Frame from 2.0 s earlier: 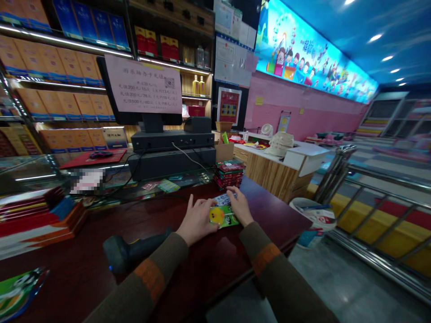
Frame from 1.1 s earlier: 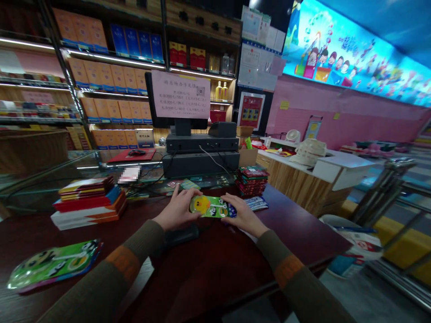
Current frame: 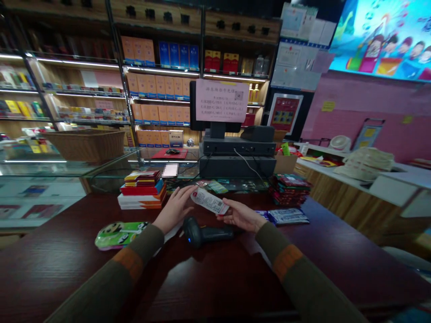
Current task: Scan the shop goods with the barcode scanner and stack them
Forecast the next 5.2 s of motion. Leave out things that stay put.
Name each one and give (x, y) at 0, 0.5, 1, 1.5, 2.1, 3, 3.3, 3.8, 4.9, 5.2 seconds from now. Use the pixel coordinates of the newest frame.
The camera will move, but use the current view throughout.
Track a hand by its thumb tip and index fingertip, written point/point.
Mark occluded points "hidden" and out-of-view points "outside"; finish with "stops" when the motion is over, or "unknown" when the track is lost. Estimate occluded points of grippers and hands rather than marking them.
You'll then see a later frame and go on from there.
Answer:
green and yellow cartoon snack pack: (209, 201) (198, 200) (186, 200) (178, 202) (173, 205) (171, 204) (171, 204) (173, 203) (192, 200) (193, 201)
black barcode scanner: (205, 233) (205, 233) (205, 233) (205, 233) (201, 234) (200, 221) (201, 225) (205, 236) stops
left hand: (191, 206)/(198, 187) (183, 204)/(188, 185) (174, 208)/(176, 188) (164, 212)/(167, 192) (159, 213)/(161, 194) (156, 211)/(160, 193) (156, 212)/(160, 193) (159, 211)/(162, 192) (178, 207)/(183, 189) (179, 208)/(184, 188)
right hand: (222, 200)/(218, 204) (210, 192)/(203, 203) (208, 196)/(205, 201) (206, 232)/(204, 217) (209, 243)/(204, 228) (207, 231)/(203, 218) (208, 236)/(203, 218) (211, 251)/(207, 229) (209, 200)/(203, 196) (209, 201)/(203, 196)

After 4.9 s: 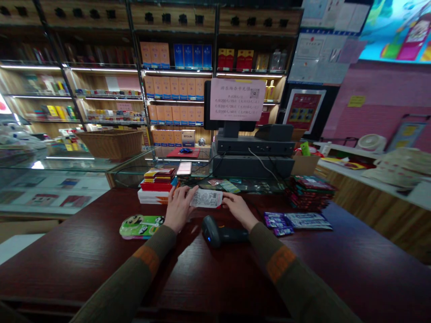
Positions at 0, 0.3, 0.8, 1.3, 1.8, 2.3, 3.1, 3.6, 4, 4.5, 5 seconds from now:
green and yellow cartoon snack pack: (206, 198) (207, 199) (200, 192) (166, 190) (145, 210) (142, 219) stops
left hand: (192, 204)/(197, 187) (193, 205)/(198, 186) (185, 194)/(185, 185) (149, 190)/(149, 187) (124, 209)/(116, 207) (121, 220)/(113, 217) (117, 225)/(110, 220) (115, 225)/(111, 218) (130, 209)/(131, 202) (182, 194)/(183, 192) (218, 192)/(218, 191)
right hand: (223, 199)/(216, 195) (223, 200)/(217, 194) (215, 195)/(211, 191) (183, 202)/(184, 196) (157, 228)/(159, 218) (154, 239)/(156, 224) (155, 246)/(157, 223) (156, 244)/(158, 221) (164, 229)/(164, 209) (203, 207)/(202, 193) (247, 204)/(245, 194)

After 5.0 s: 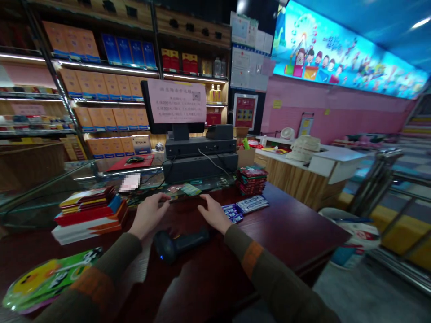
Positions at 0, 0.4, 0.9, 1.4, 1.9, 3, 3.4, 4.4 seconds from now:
blue and white snack stick packet: (253, 203) (253, 203) (253, 203) (253, 203) (253, 202) (256, 201) (244, 197) (195, 198)
left hand: (168, 202)/(170, 200) (197, 197)/(197, 197) (222, 201)/(221, 198) (247, 210)/(240, 197) (248, 214)/(244, 199) (243, 205)/(247, 199) (229, 197)/(231, 189) (181, 207)/(182, 191)
right hand: (200, 206)/(198, 196) (227, 200)/(225, 192) (252, 196)/(247, 194) (259, 197)/(255, 194) (261, 199)/(257, 195) (266, 200)/(263, 194) (259, 199)/(254, 190) (216, 199)/(213, 195)

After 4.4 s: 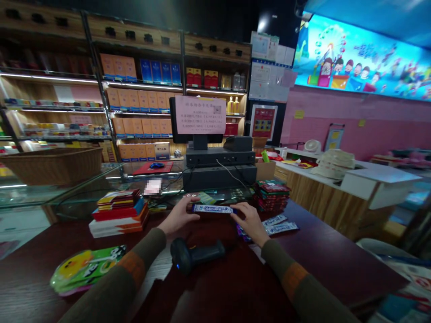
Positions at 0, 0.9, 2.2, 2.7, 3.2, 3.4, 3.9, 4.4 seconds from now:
black barcode scanner: (195, 255) (195, 255) (195, 255) (195, 255) (195, 255) (195, 255) (190, 250) (179, 237)
blue and white snack stick packet: (213, 209) (174, 216) (163, 224) (160, 226) (156, 221) (155, 221) (151, 222) (146, 219)
left hand: (198, 216)/(200, 200) (167, 212)/(170, 208) (159, 229)/(162, 218) (153, 229)/(157, 220) (143, 228)/(147, 220) (142, 228)/(145, 220) (137, 230)/(139, 221) (134, 227)/(136, 218)
right hand: (233, 212)/(230, 208) (206, 209)/(205, 215) (192, 211)/(192, 215) (192, 216)/(190, 215) (202, 233)/(198, 229) (198, 266)/(192, 236) (197, 262)/(192, 243) (186, 250)/(182, 233)

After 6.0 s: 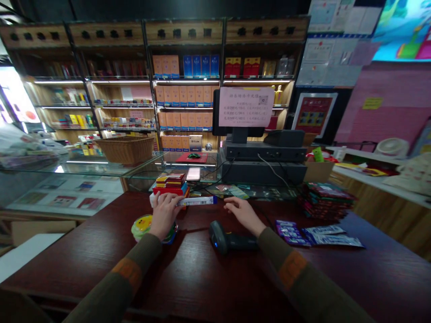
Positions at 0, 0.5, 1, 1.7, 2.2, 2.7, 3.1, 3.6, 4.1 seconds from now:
blue and white snack stick packet: (199, 201) (201, 203) (192, 199) (171, 198) (163, 207) (166, 211) (165, 211) (165, 211) (170, 210)
left hand: (182, 205)/(185, 198) (184, 206)/(188, 198) (176, 202)/(175, 196) (153, 202)/(153, 200) (142, 207)/(144, 205) (142, 215)/(149, 210) (141, 217)/(149, 210) (139, 211)/(149, 205) (160, 202)/(168, 200)
right hand: (226, 205)/(223, 202) (220, 202)/(219, 201) (213, 197)/(212, 198) (194, 200)/(191, 199) (182, 208)/(180, 206) (184, 214)/(180, 213) (183, 215)/(180, 212) (184, 213)/(180, 208) (196, 207)/(190, 202)

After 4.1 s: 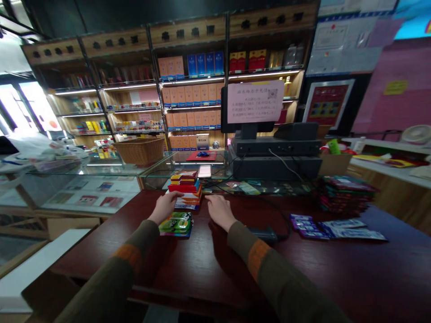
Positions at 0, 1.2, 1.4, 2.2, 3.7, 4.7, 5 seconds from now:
blue and white snack stick packet: (343, 224) (343, 224) (343, 224) (334, 225) (321, 211) (263, 194) (248, 194)
left hand: (177, 198)/(183, 196) (256, 202)/(261, 201) (268, 205)/(273, 204) (327, 226)/(328, 221) (311, 208)/(310, 201) (248, 191)/(247, 189) (235, 197)/(233, 184)
right hand: (210, 202)/(204, 198) (295, 207)/(285, 201) (309, 209)/(299, 204) (353, 220)/(340, 216) (348, 218)/(341, 209) (287, 197)/(283, 196) (268, 195)/(265, 194)

